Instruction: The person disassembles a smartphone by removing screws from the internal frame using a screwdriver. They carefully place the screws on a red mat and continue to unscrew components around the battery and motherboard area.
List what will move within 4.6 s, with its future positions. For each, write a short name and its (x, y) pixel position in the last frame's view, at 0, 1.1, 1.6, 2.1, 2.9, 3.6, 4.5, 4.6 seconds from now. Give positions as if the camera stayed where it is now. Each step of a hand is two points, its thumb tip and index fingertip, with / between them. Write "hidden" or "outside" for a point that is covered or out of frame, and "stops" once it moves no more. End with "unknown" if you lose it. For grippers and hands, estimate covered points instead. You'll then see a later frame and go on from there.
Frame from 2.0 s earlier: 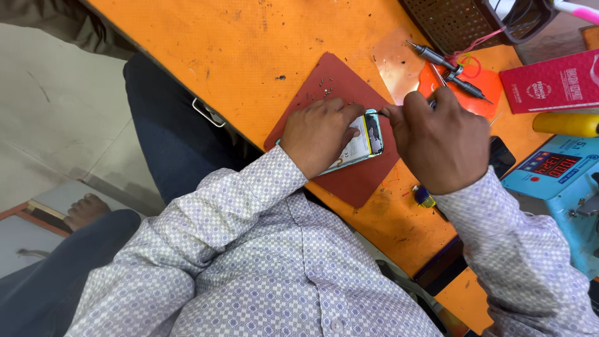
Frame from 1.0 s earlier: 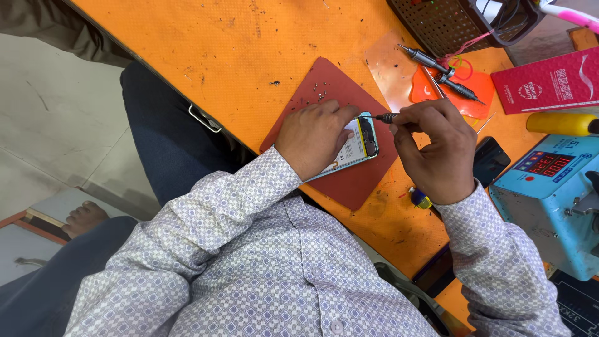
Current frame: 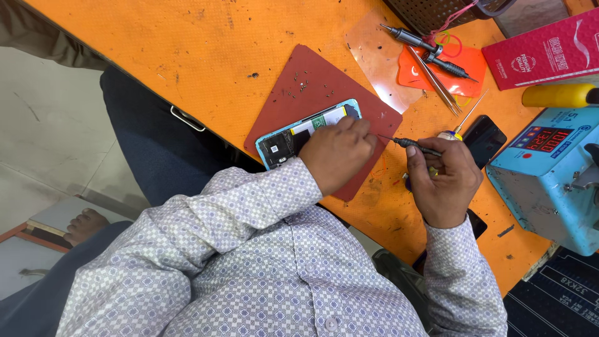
gray precision screwdriver: (416, 146) (428, 146) (417, 149) (413, 140) (415, 138) (408, 159) (398, 167) (399, 166)
right hand: (415, 147)/(424, 145) (413, 143)/(455, 132) (408, 142)/(442, 137) (403, 131)/(432, 125) (406, 132)/(434, 126) (395, 150)/(426, 157) (384, 157)/(411, 173) (386, 155)/(413, 170)

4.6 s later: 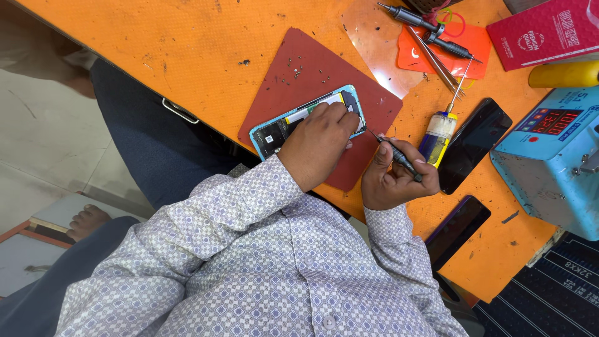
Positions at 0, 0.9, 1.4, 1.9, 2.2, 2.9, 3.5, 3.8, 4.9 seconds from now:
gray precision screwdriver: (398, 156) (415, 166) (421, 174) (421, 167) (418, 154) (408, 134) (403, 130) (398, 132) (395, 135)
left hand: (345, 146)/(350, 129) (361, 142)/(360, 136) (374, 151)/(370, 141) (374, 128)/(378, 115) (385, 112)/(378, 103) (336, 73)/(348, 44) (341, 138)/(346, 129) (347, 142)/(346, 134) (349, 142)/(350, 128)
right hand: (384, 145)/(412, 160) (409, 155)/(440, 165) (414, 162)/(444, 174) (413, 156)/(446, 165) (406, 143)/(442, 147) (390, 139)/(418, 143) (377, 140)/(403, 141) (374, 140)/(399, 138) (380, 143)/(390, 130)

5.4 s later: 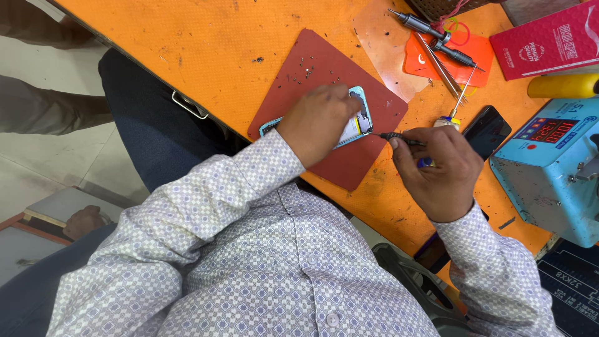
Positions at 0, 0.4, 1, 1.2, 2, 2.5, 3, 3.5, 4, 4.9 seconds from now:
gray precision screwdriver: (409, 140) (404, 142) (405, 139) (398, 143) (397, 135) (395, 140) (398, 138) (400, 140) (404, 140) (398, 149)
left hand: (344, 120)/(351, 111) (342, 121)/(354, 105) (347, 144)/(351, 138) (341, 148)/(345, 143) (341, 146)/(347, 142) (343, 145)/(346, 142) (343, 145)/(348, 140) (343, 146)/(347, 142) (354, 144)/(354, 130) (345, 124)/(346, 84)
right hand: (397, 138)/(411, 137) (392, 142)/(404, 138) (391, 144)/(418, 147) (382, 152)/(390, 142) (384, 146)/(384, 136) (383, 145)/(382, 133) (388, 148)/(383, 134) (389, 148)/(386, 136) (399, 145)/(407, 140) (393, 150)/(394, 128)

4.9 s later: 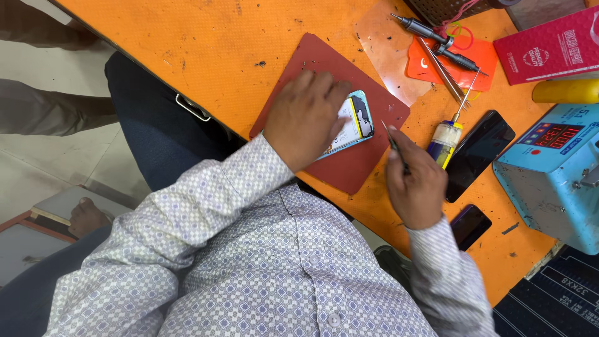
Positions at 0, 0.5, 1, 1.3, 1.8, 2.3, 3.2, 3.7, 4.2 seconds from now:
gray precision screwdriver: (397, 150) (372, 140) (369, 143) (398, 141) (428, 128) (403, 105) (386, 90) (394, 90) (394, 97)
left hand: (343, 125)/(344, 85) (343, 150)/(339, 91) (342, 149)/(340, 90) (343, 134)/(344, 93) (370, 93)/(370, 89) (335, 89)/(330, 80) (342, 134)/(339, 99) stops
right hand: (392, 151)/(392, 129) (366, 125)/(366, 101) (366, 126)/(369, 103) (401, 139)/(401, 122) (420, 126)/(446, 118) (392, 103)/(420, 98) (383, 106)/(378, 94) (384, 99)/(380, 84) (385, 103)/(391, 95)

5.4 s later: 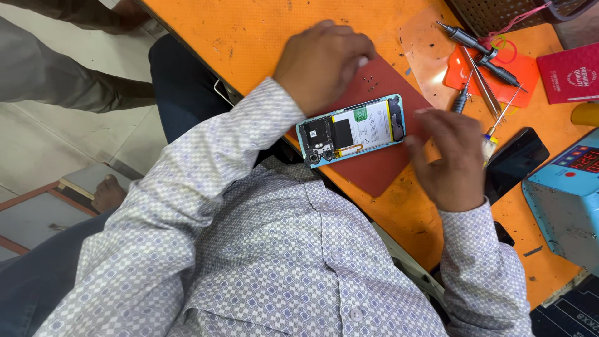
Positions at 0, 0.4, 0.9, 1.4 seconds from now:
light blue opened smartphone: (351, 131) (351, 131) (377, 136) (352, 137)
left hand: (359, 63)/(364, 57) (291, 77)/(285, 74) (327, 133)/(325, 89) (383, 144)/(370, 92)
right hand: (411, 140)/(419, 120) (369, 159)/(363, 97) (380, 167)/(379, 121) (494, 40)/(515, 48)

